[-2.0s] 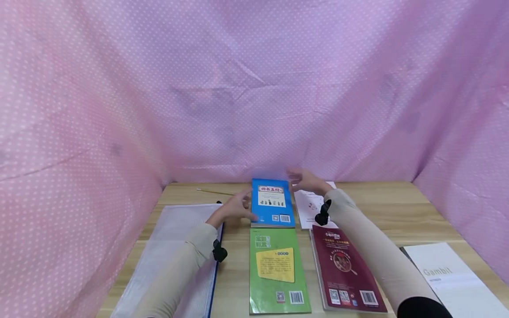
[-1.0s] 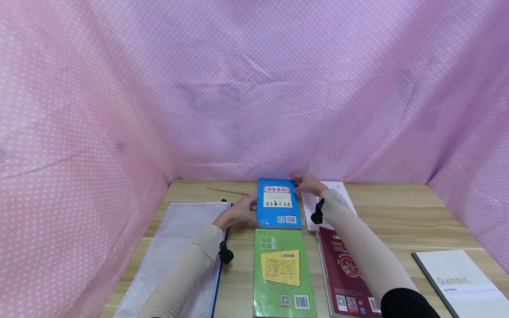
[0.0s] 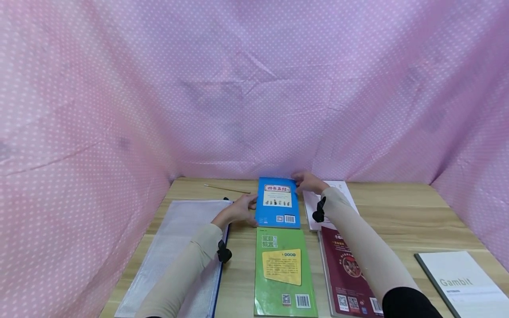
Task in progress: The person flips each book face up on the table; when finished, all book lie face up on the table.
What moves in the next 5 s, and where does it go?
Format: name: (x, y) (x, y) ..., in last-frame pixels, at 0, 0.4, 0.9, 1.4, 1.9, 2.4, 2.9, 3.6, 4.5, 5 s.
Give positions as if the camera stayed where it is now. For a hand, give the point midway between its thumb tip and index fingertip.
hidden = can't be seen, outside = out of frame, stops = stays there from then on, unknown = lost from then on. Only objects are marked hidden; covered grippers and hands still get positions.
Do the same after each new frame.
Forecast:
blue book: (278, 202) (276, 203) (276, 203) (276, 200) (281, 197) (282, 193) (279, 193) (272, 191) (259, 193) (257, 194)
left hand: (257, 211) (256, 213) (256, 214) (257, 213) (261, 212) (266, 212) (271, 209) (268, 181) (250, 183) (244, 185)
right hand: (292, 185) (292, 187) (293, 184) (293, 181) (297, 177) (294, 176) (285, 175) (273, 178) (261, 192) (264, 198)

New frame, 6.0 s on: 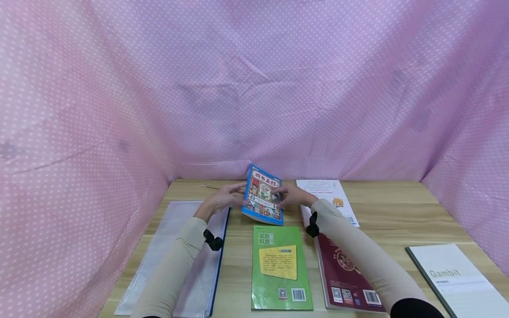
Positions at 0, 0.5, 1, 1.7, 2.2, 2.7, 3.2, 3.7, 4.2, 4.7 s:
left hand: (245, 193) (250, 199) (250, 205) (249, 206) (249, 206) (249, 203) (269, 199) (294, 207) (304, 214) (305, 214)
right hand: (272, 200) (279, 202) (280, 203) (280, 204) (280, 204) (279, 202) (289, 194) (313, 190) (334, 195) (337, 198)

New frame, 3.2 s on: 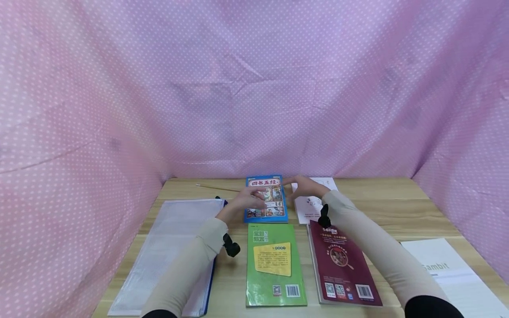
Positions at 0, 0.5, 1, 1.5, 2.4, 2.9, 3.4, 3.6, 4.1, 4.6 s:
left hand: (264, 198) (289, 205) (298, 212) (299, 212) (293, 215) (293, 214) (292, 214) (292, 214) (296, 211) (296, 210)
right hand: (284, 193) (307, 188) (328, 193) (331, 196) (332, 194) (332, 194) (333, 193) (334, 193) (336, 186) (336, 179)

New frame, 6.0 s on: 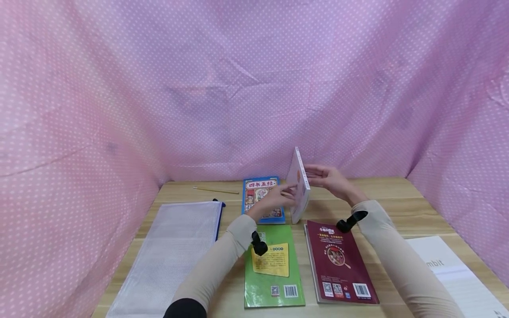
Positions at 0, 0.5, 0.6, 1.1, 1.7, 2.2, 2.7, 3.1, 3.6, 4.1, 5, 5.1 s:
white book with orange cartoon cat: (298, 185) (291, 184) (289, 184) (284, 188) (279, 190) (276, 192) (275, 193) (280, 193) (290, 195) (299, 196) (310, 197) (310, 198)
left hand: (298, 194) (288, 184) (285, 181) (276, 175) (267, 179) (259, 183) (257, 187) (260, 191) (268, 195) (277, 198) (289, 202) (288, 202)
right hand: (304, 175) (293, 183) (291, 185) (285, 190) (283, 196) (283, 199) (285, 201) (290, 202) (300, 203) (308, 202) (319, 201) (320, 201)

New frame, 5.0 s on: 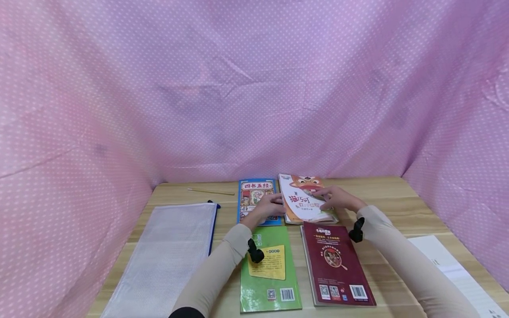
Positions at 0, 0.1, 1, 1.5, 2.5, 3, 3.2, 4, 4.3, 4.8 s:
left hand: (284, 203) (284, 203) (283, 205) (283, 205) (283, 206) (277, 208) (272, 210) (238, 244) (238, 256) (240, 265)
right hand: (315, 202) (316, 202) (315, 202) (315, 202) (315, 202) (311, 201) (304, 201) (284, 225) (283, 232) (285, 235)

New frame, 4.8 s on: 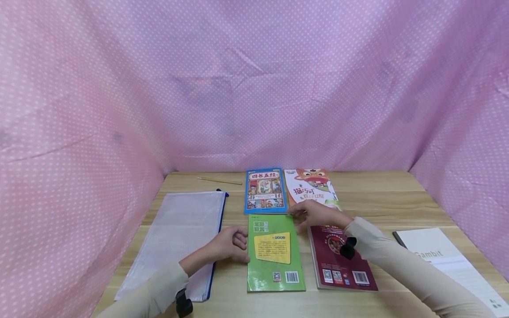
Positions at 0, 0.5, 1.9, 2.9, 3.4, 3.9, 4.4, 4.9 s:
left hand: (247, 249) (246, 255) (247, 255) (248, 253) (251, 251) (256, 251) (261, 251) (268, 249)
right hand: (290, 223) (291, 224) (290, 222) (290, 214) (290, 215) (287, 215) (285, 212) (281, 210)

